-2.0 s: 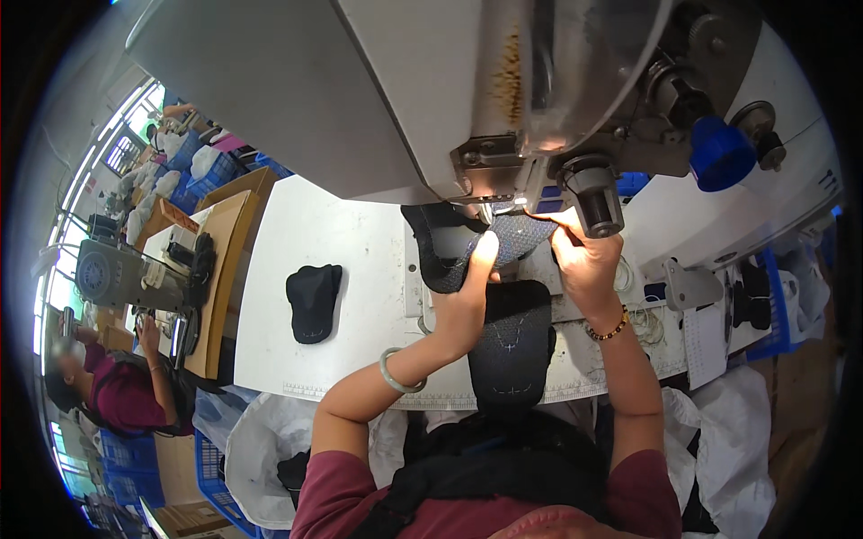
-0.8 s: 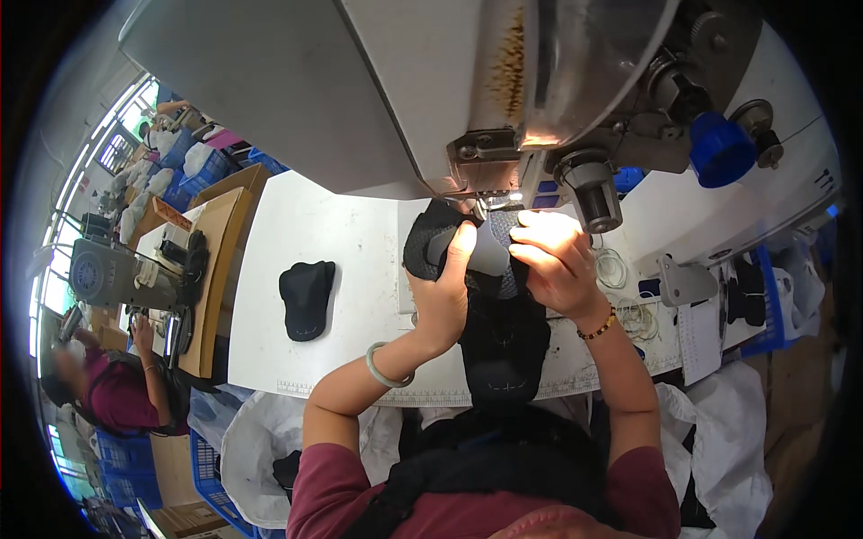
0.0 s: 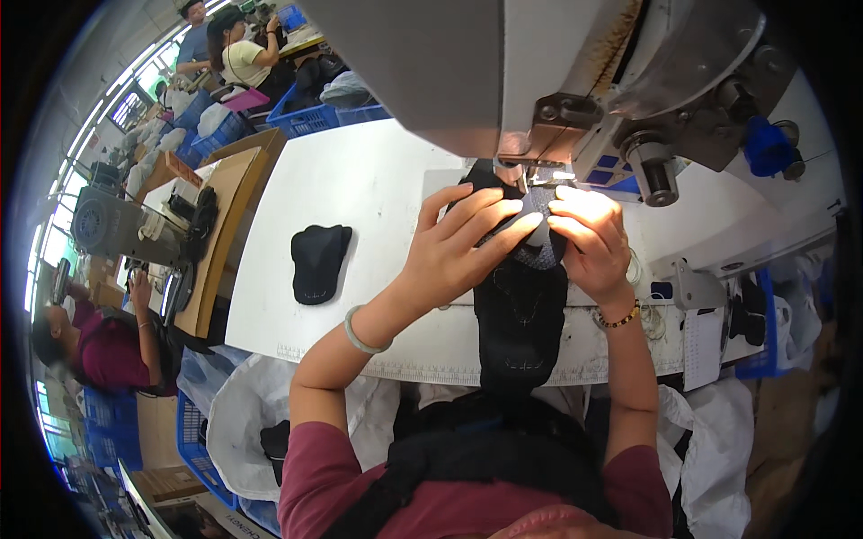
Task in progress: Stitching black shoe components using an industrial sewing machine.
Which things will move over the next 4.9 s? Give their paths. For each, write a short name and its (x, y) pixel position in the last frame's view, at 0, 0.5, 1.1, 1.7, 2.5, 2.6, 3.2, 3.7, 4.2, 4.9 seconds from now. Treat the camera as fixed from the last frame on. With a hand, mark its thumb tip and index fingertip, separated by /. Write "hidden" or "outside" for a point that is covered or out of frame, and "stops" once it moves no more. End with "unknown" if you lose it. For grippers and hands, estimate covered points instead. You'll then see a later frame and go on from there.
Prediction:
black mesh shoe tongue: (515, 222) (524, 218) (514, 215) (513, 204) (519, 204) (521, 204) (519, 206) (504, 232) (518, 228) (511, 216)
left hand: (503, 242)/(526, 217) (506, 236)/(525, 223) (490, 210)/(507, 198) (475, 200)/(492, 185) (477, 215)/(501, 199) (477, 215)/(504, 200) (498, 242)/(514, 220) (484, 242)/(512, 212) (486, 243)/(513, 208) (484, 212)/(504, 189)
right hand: (561, 233)/(551, 221) (564, 239)/(556, 226) (557, 239)/(535, 215) (569, 220)/(546, 198) (535, 241)/(534, 223) (538, 236)/(537, 219) (545, 222)/(545, 201) (528, 251)/(529, 235) (543, 257)/(543, 245) (542, 239)/(533, 222)

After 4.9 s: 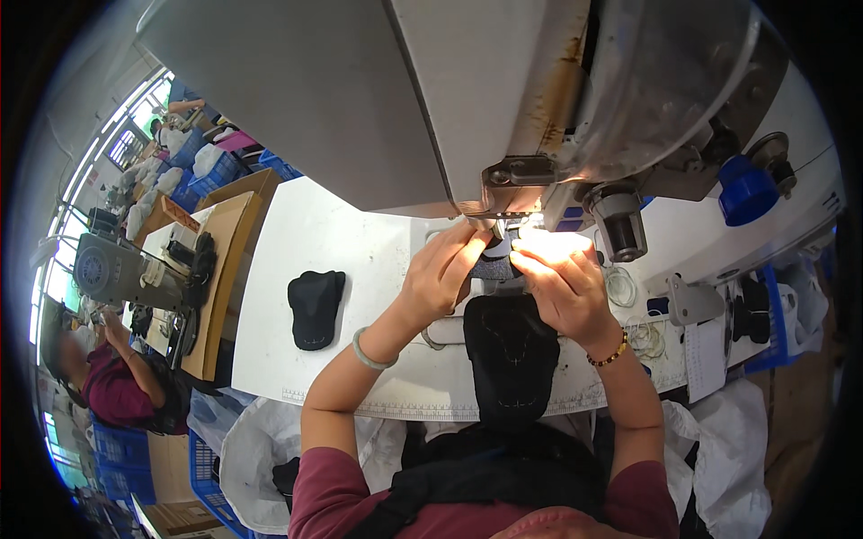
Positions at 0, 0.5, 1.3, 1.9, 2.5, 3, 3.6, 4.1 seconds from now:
black mesh shoe tongue: (495, 256) (482, 249) (468, 255) (477, 268) (488, 274) (504, 280) (507, 272) (495, 270)
left hand: (469, 253)/(485, 230) (440, 247)/(451, 231) (464, 222)/(481, 214) (463, 243)/(473, 227) (472, 260)/(475, 239) (503, 273)/(503, 256) (502, 250)/(494, 234) (487, 244)/(484, 228)
right hand: (528, 275)/(517, 261) (521, 270)/(515, 253) (517, 275)/(515, 254) (512, 289)/(495, 271) (531, 290)/(513, 273) (545, 286)/(535, 261) (553, 269)/(537, 250) (548, 278)/(526, 262)

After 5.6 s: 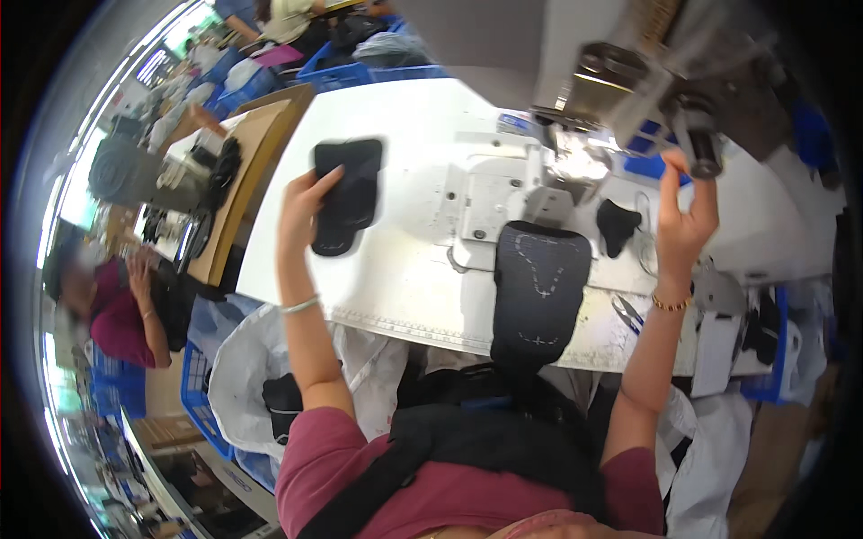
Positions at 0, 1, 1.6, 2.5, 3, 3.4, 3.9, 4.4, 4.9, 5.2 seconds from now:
black mesh shoe tongue: (348, 182) (332, 219) stops
black mesh shoe tongue: (539, 290) (539, 290) (523, 318) (579, 276) (545, 237) (559, 242) (542, 238) (547, 196) (547, 183) (539, 178)
small black overlay patch: hidden (590, 246) (549, 267) (543, 231) (542, 212) (543, 212) (519, 194) (515, 149) (525, 161) (524, 160)
left hand: (337, 169)/(344, 177) (515, 257)/(505, 218) (532, 249)/(519, 236) (498, 190)/(551, 193) (538, 218)/(553, 224) (542, 214)/(554, 213) (522, 197)/(534, 195) (524, 141)/(534, 141) (531, 156)/(538, 152) (539, 164)/(542, 157)
right hand: (668, 167)/(669, 158) (592, 264)/(603, 261) (553, 290)/(564, 286) (556, 236)/(566, 241) (552, 231)/(563, 240) (560, 237)/(573, 245) (552, 249)/(528, 250) (550, 217)/(551, 177) (564, 225)/(562, 197) (566, 226)/(560, 203)

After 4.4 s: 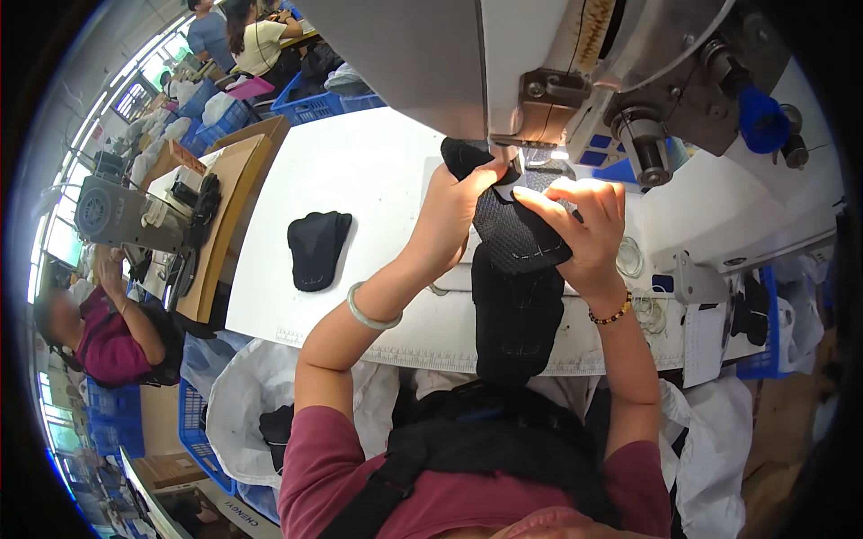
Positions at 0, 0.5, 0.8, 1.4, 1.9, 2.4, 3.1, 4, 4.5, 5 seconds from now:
black mesh shoe tongue: (510, 216) (511, 217) (508, 217) (509, 218) (513, 218) (505, 212) (503, 196) (497, 203) (504, 209) (505, 208)
small black overlay patch: (485, 171) (496, 181) (495, 180) (489, 180) (486, 181) (483, 176) (474, 172) (477, 188) (482, 200) (492, 207)
left hand: (493, 163)/(504, 161) (501, 176)/(508, 171) (509, 183)/(512, 176) (504, 182)/(506, 174) (506, 190)/(507, 174) (501, 181)/(504, 175) (500, 182)/(502, 171) (446, 188)/(489, 183) (487, 179)/(494, 178) (484, 187)/(499, 178)
right hand: (524, 233)/(521, 195) (538, 239)/(533, 213) (541, 240)/(532, 219) (525, 236)/(522, 202) (532, 232)/(530, 202) (547, 235)/(527, 199) (535, 234)/(526, 213) (562, 215)/(568, 206) (583, 213)/(588, 198) (530, 233)/(550, 222)

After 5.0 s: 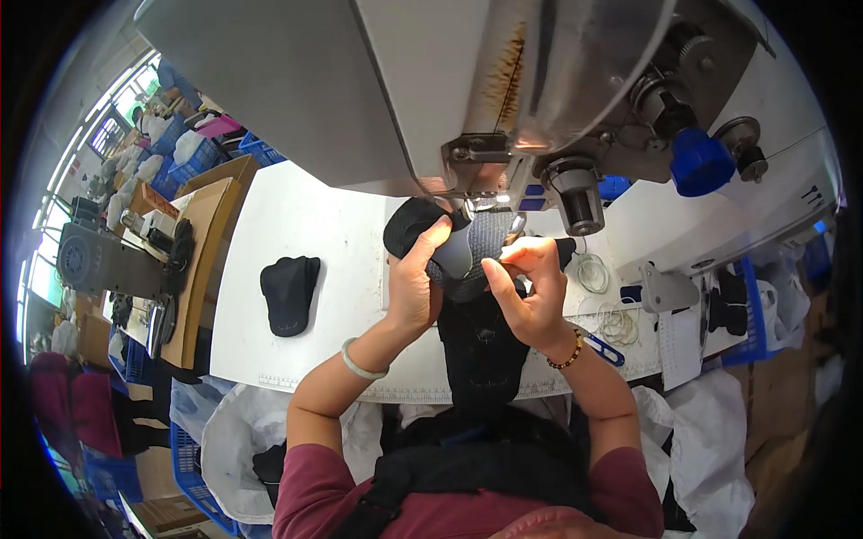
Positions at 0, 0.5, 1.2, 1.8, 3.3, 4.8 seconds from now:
black mesh shoe tongue: (461, 247) (461, 251) (470, 246) (474, 245) (466, 229) (472, 227)
small black overlay patch: (449, 247) (458, 248) (475, 244) (485, 250) (459, 224) hidden
left hand: (440, 227)/(455, 216) (419, 257)/(416, 237) (462, 271)/(466, 210) (463, 278)/(482, 251) (442, 229)/(450, 216) (451, 250)/(465, 234)
right hand: (487, 269)/(506, 256) (513, 252)/(537, 245) (514, 268)/(508, 260) (527, 266)/(515, 260) (486, 252)/(479, 235) (492, 246)/(491, 226)

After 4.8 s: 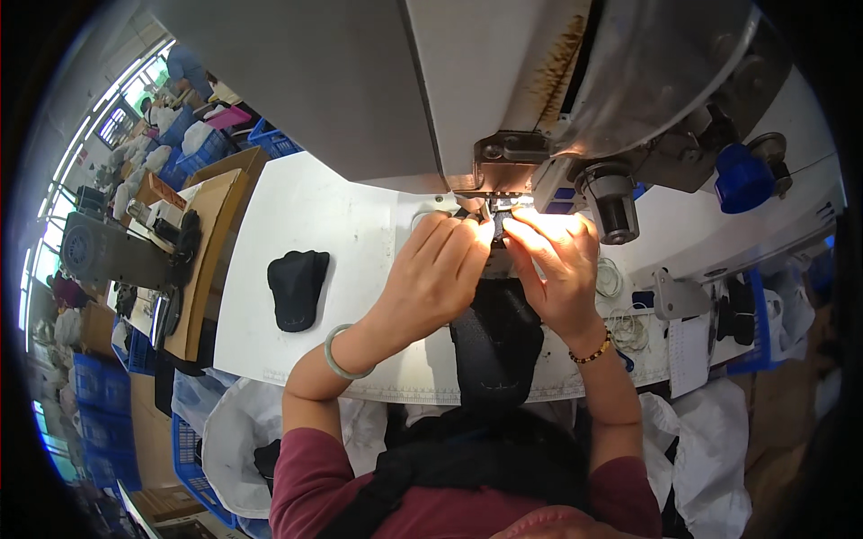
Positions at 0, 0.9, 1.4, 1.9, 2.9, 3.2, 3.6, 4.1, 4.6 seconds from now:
black mesh shoe tongue: (489, 226) (494, 256) (486, 248) (484, 237) (449, 228) (455, 245) (466, 251) (474, 253) (498, 263)
small black overlay patch: hidden (495, 255) (485, 239) (485, 227) (449, 217) (454, 221) (446, 229) (449, 236) (469, 250)
left hand: (467, 250)/(482, 234) (460, 284)/(490, 236) (460, 252)/(482, 224) (455, 235)/(471, 213) (446, 197)/(457, 189) (455, 216)/(472, 207) (457, 235)/(471, 209) (472, 247)/(474, 220) (504, 259)/(501, 252)
right hand: (509, 247)/(510, 227) (515, 284)/(516, 274) (515, 272)/(510, 261) (516, 254)/(503, 238) (508, 249)/(506, 228) (490, 269)/(475, 251) (494, 286)/(477, 265) (521, 277)/(503, 263) (535, 269)/(531, 248)

